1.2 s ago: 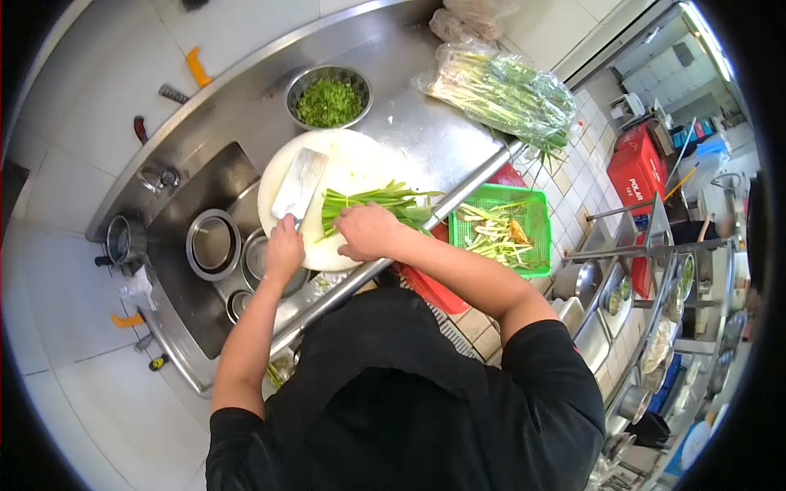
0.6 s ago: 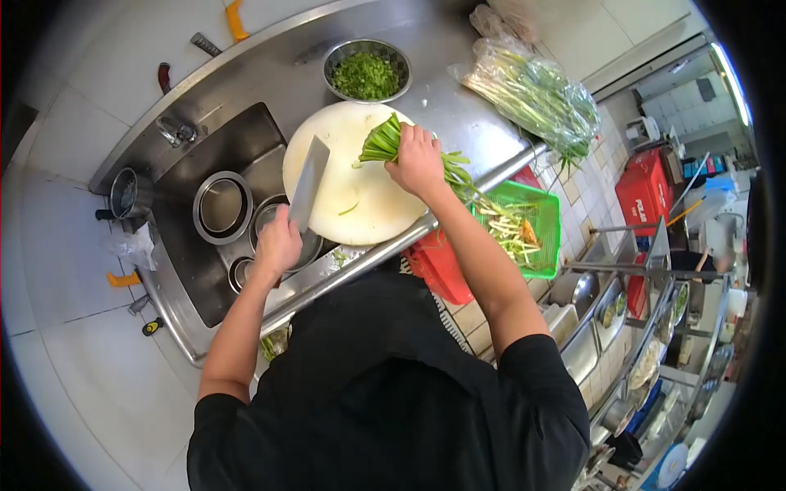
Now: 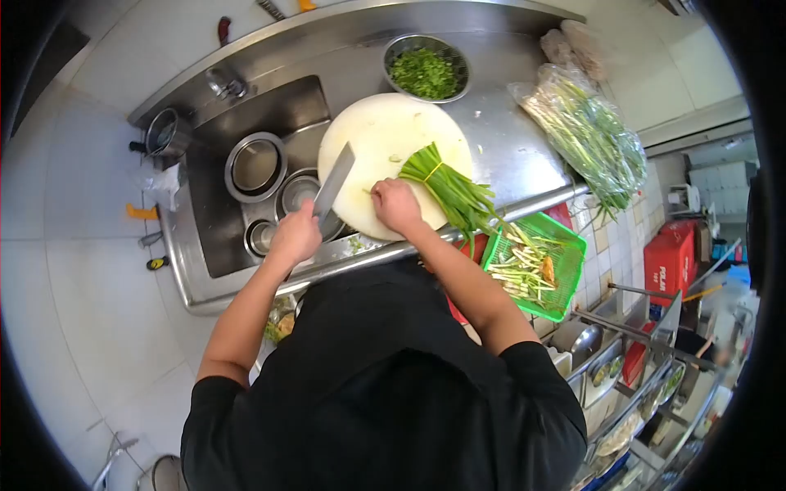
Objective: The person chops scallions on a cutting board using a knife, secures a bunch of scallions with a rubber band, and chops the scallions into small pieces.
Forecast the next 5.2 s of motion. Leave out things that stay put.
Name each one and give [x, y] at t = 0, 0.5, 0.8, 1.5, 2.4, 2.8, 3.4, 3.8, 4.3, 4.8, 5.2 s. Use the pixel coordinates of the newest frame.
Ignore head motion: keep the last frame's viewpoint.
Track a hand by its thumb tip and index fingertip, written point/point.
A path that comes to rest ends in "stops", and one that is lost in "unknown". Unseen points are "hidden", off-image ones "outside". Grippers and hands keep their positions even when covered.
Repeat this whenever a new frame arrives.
steel cleaver: [333, 182] [353, 184] [352, 191] [361, 196] [365, 209] [366, 210] [368, 189] [392, 187] [384, 199] [397, 178] [393, 190]
bunch of scallion greens: [450, 188] [450, 188] [450, 188] [450, 188] [450, 188] [442, 180] [434, 210] [439, 213] stops
left hand: [314, 220]/[309, 208] [327, 226]/[323, 218] [324, 237]/[323, 226] [337, 238]/[331, 231] [343, 242]/[336, 236] [342, 235]/[339, 224] [348, 220]/[340, 212] [365, 223]/[358, 215] [362, 233]/[355, 223] [372, 208]/[365, 197] [367, 222]/[360, 214]
right hand: [373, 197]/[376, 193] [377, 195]/[370, 190] [376, 195]/[368, 189] [382, 198]/[377, 196] [388, 208]/[384, 203] [416, 178]/[444, 149] [403, 194]/[411, 174] [402, 196]/[402, 191] stops

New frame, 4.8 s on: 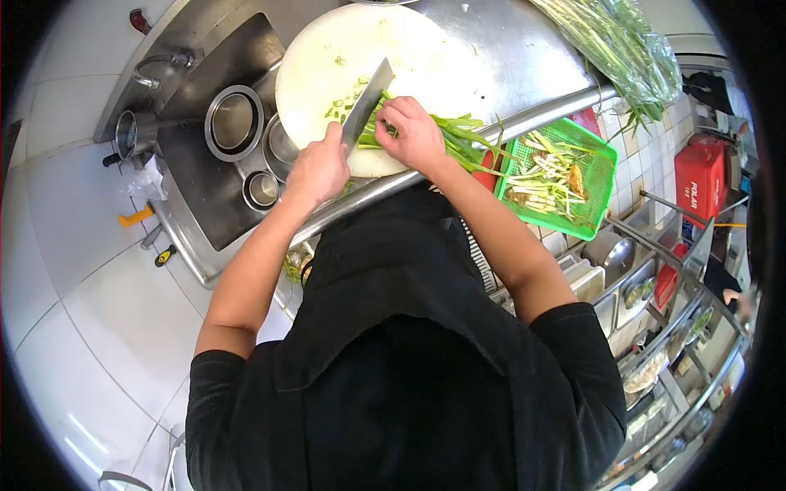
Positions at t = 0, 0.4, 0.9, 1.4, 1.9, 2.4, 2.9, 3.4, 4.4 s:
steel cleaver: [366, 106] [359, 125] [370, 112] [363, 125] [362, 128] [378, 104] [369, 130] [372, 131] [376, 138]
left hand: [342, 148]/[332, 137] [334, 171]/[325, 163] [344, 161]/[337, 149] [339, 173]/[331, 158] [339, 172]/[330, 162] [354, 149]/[344, 136] [348, 181]/[338, 170] [352, 179]/[345, 168] [360, 188]/[348, 177]
right hand: [380, 123]/[378, 115] [381, 123]/[379, 116] [381, 123]/[380, 117] [381, 122]/[380, 117] [383, 121]/[383, 118] [386, 124]/[385, 118] [387, 125]/[388, 120] [388, 125]/[390, 121] [396, 128]/[397, 123]

